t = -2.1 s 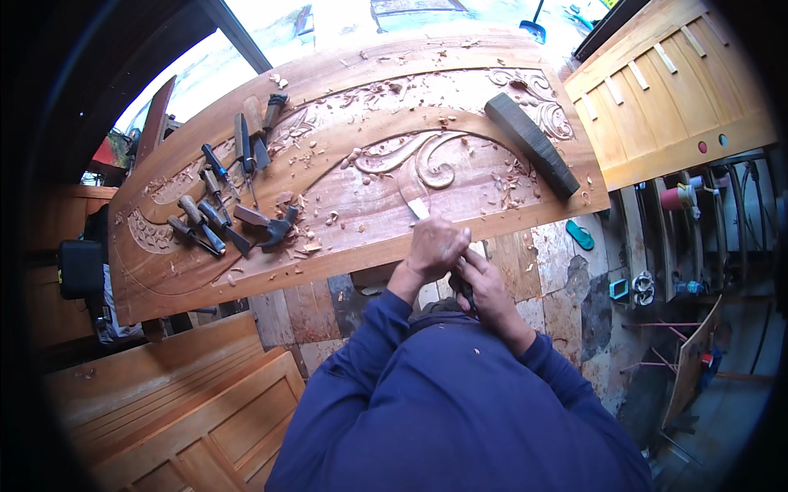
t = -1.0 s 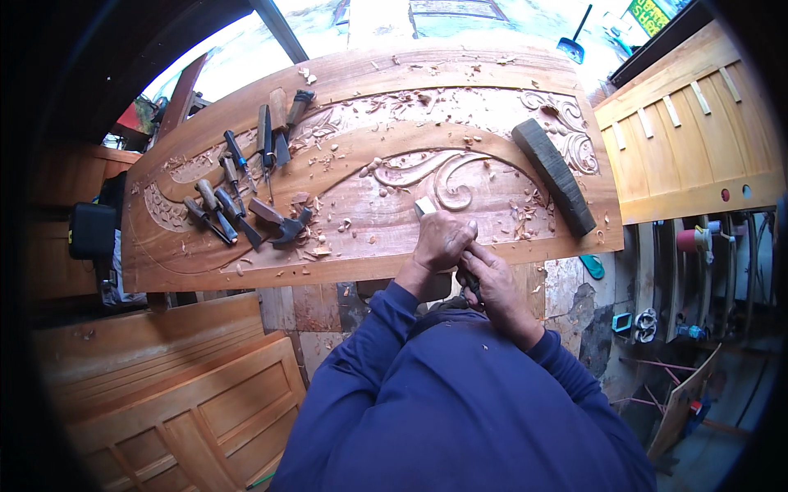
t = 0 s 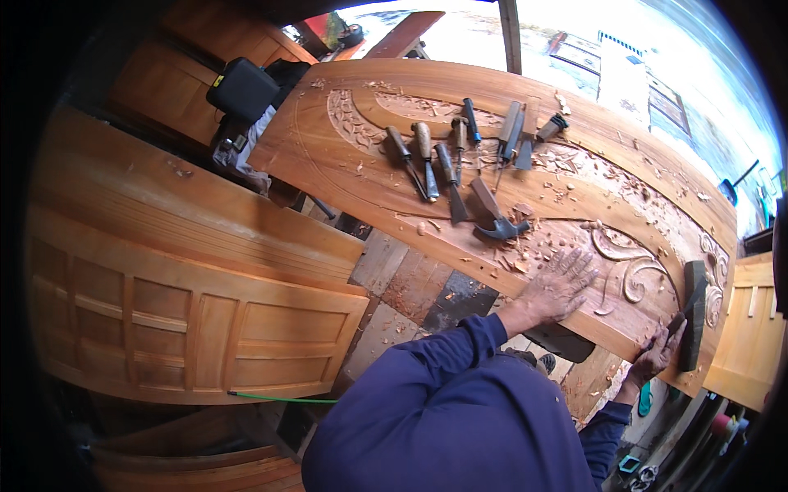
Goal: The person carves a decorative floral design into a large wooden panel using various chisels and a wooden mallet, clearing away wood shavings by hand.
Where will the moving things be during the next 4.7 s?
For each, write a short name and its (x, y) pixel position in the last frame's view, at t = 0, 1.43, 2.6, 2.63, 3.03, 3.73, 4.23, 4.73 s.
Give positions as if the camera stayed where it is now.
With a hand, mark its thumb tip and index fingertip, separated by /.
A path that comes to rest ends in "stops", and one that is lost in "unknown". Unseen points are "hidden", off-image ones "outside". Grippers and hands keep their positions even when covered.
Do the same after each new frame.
dark-handled flat chisel: (681, 317) (671, 310) (676, 321) (679, 317) (675, 320) (668, 318) (637, 336) (627, 326)
left hand: (583, 301)/(594, 270) (575, 289)/(578, 249) (578, 294)/(583, 259) (578, 294)/(585, 260) (577, 295)/(587, 261) (619, 268)/(621, 230) (652, 371)/(672, 348) (636, 350)/(644, 314)
right hand: (666, 331)/(683, 317) (654, 328)/(672, 317) (661, 330)/(679, 324) (662, 331)/(681, 325) (656, 335)/(676, 328) (654, 337)/(670, 325) (647, 367)/(647, 352) (667, 356)/(674, 334)

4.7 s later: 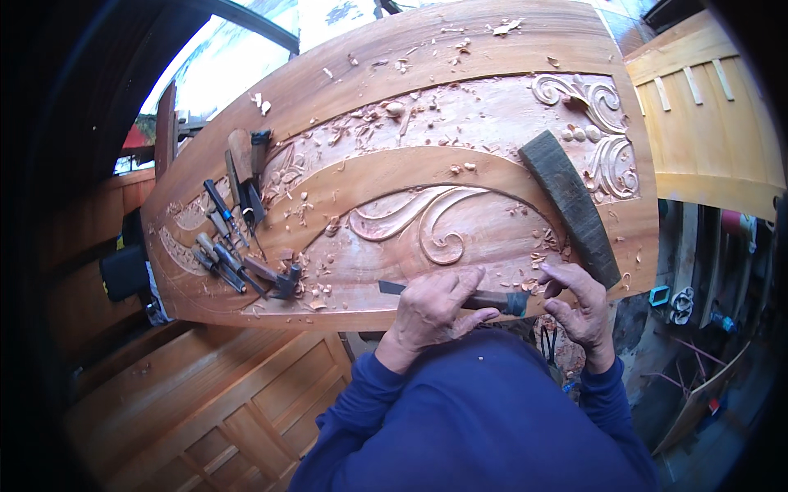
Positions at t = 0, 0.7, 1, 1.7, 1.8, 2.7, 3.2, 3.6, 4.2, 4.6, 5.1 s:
dark-handled flat chisel: (458, 296) (460, 290) (438, 302) (389, 301) (383, 302) (228, 202) hidden hidden hidden (227, 189) (227, 189)
wide chisel with light wooden block handle: (245, 170) (245, 170) (245, 170) (245, 170) (245, 170) (245, 170) (245, 170) (248, 170) (215, 191) (356, 296) (411, 280)
dark wooden club mallet: (571, 209) (571, 209) (571, 209) (571, 209) (571, 209) (571, 209) (571, 209) (571, 209) (571, 209) (591, 190) (603, 176)
left hand: (494, 312)/(480, 265) (490, 311)/(507, 279) (459, 343)/(471, 318) (406, 332)/(399, 312) (402, 328)/(397, 311) (227, 181)/(229, 186) (262, 130)/(242, 102) (260, 136)/(226, 106) (233, 169)/(207, 132) (351, 299)/(362, 289) (398, 305)/(439, 318)
right hand: (542, 305)/(546, 266) (479, 336)/(485, 304) (437, 346)/(443, 331) (360, 342)/(374, 328) (359, 342)/(371, 326) (389, 300)/(408, 279) (365, 316)/(388, 297) (359, 340)/(381, 321) (457, 309)/(502, 305) (589, 221)/(621, 197) (484, 303)/(484, 252)

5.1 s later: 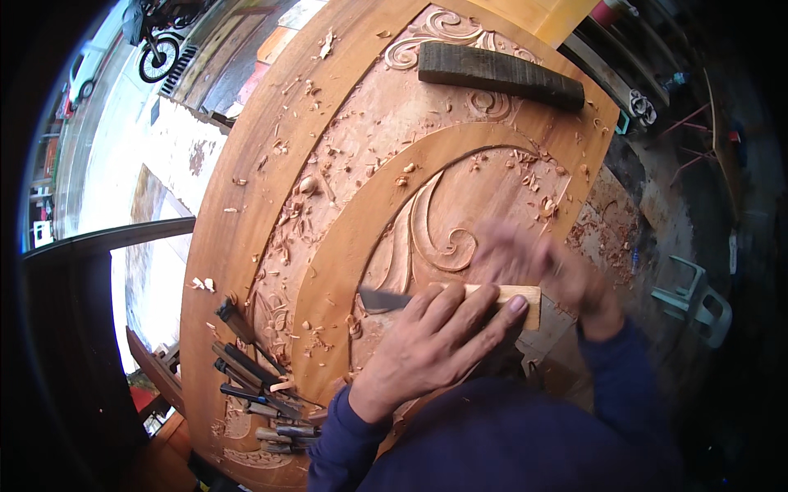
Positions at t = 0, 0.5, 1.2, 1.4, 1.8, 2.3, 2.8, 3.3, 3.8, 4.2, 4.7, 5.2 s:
wide chisel with light wooden block handle: (458, 304) (449, 292) (444, 275) (447, 272) (456, 264) (485, 246) (513, 267) (519, 133) (489, 124) (486, 121) (479, 118) (468, 128)
left hand: (471, 332)/(514, 305) (467, 294)/(477, 275) (472, 248)/(468, 260) (474, 243)/(468, 254) (478, 231)/(476, 239) (502, 203)/(498, 221) (532, 242)/(523, 243) (402, 191)/(408, 153) (384, 25)/(432, 25) (442, 41)/(488, 52) (481, 51)/(489, 38) (470, 61)/(477, 50)
right hand: (536, 252)/(489, 219) (471, 314)/(451, 288) (458, 288)/(443, 265) (462, 281)/(446, 271) (475, 270)/(456, 269) (514, 247)/(492, 230) (588, 325)/(535, 247) (584, 96)/(547, 88) (530, 86)/(494, 89) (521, 75)/(484, 79) (500, 73)/(485, 64) (497, 84)/(473, 84)

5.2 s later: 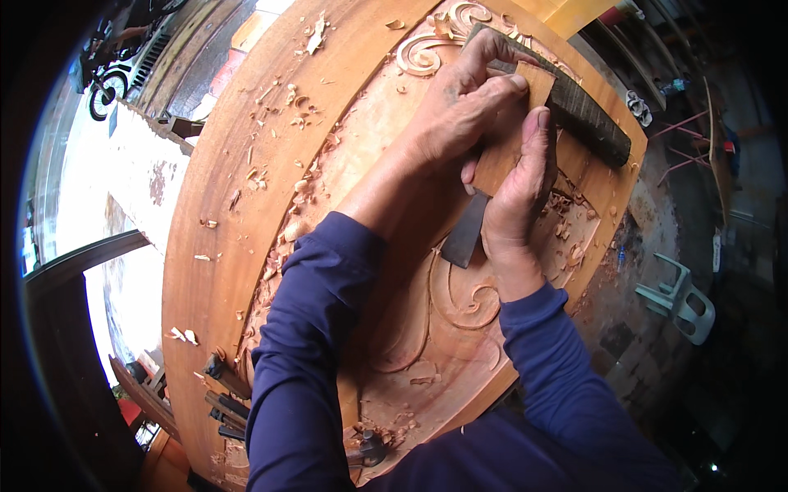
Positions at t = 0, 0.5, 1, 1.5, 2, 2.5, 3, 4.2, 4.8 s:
wide chisel with light wooden block handle: (499, 160) (519, 154) (514, 156) (501, 157) (470, 184) (462, 165) (445, 177) (421, 195) (421, 187)
left hand: (520, 81)/(525, 66) (510, 70)/(523, 49) (524, 69)/(543, 63) (513, 58)/(522, 50) (456, 63)/(468, 64) (414, 46)/(461, 38) (403, 86)/(407, 64) (367, 91)/(368, 72) (307, 149)/(340, 117)
right hand: (551, 118)/(512, 107) (581, 113)/(523, 119) (567, 117)/(529, 99) (539, 109)/(516, 84) (514, 111)/(460, 129) (505, 106)/(463, 86) (472, 113)/(441, 93) (426, 126)/(399, 88) (416, 116)/(382, 106)

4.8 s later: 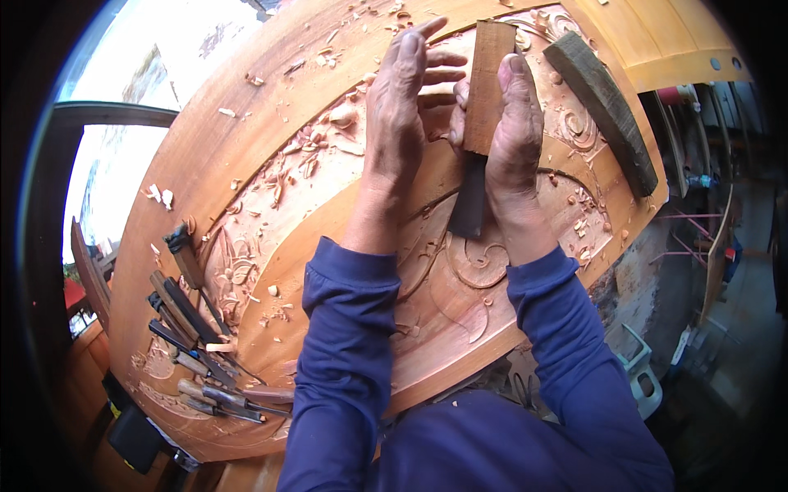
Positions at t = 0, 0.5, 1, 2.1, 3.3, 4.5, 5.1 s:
wide chisel with light wooden block handle: (481, 125) (470, 135) (483, 142) (443, 157) (513, 123) (588, 203) (593, 248)
left hand: (411, 36)/(443, 34) (431, 29)/(440, 11) (460, 53)/(458, 43) (392, 39)/(409, 44) (320, 47)/(356, 37) (547, 280)/(537, 258) (633, 233)/(613, 226)
right hand: (509, 62)/(478, 46) (502, 77)/(472, 57) (513, 78)/(458, 79) (466, 88)/(423, 63) (548, 54)/(492, 60) (649, 208)/(623, 185) (626, 262)/(606, 249)

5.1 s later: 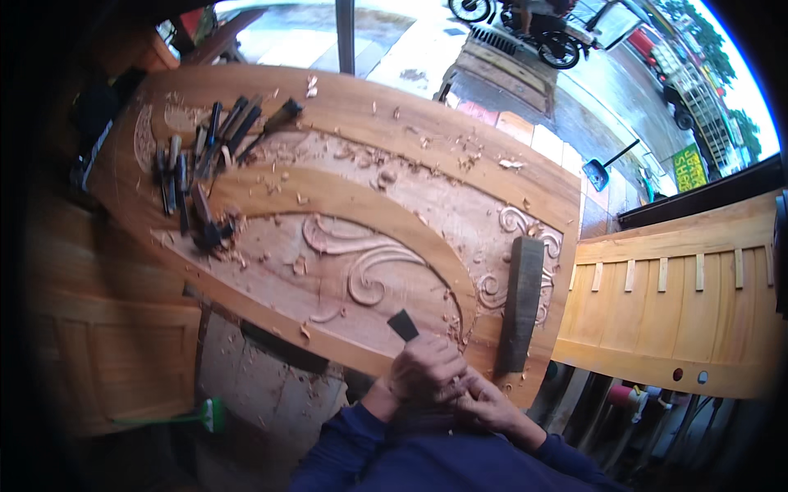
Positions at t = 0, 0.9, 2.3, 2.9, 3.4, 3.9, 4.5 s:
wide chisel with light wooden block handle: (437, 365) (421, 332) (405, 337) (401, 335) (389, 336) (386, 344) (387, 316)
left hand: (472, 374)/(462, 359) (450, 327)/(439, 333) (430, 343)/(425, 343) (427, 352)/(414, 350) (410, 351)/(399, 349) (402, 359)/(392, 357) (404, 331)/(392, 328)
right hand: (452, 403)/(446, 386) (440, 364)/(437, 355) (420, 380)/(416, 365) (413, 382)/(411, 368) (387, 381)/(390, 360) (383, 392)/(394, 367) (374, 359)/(387, 335)

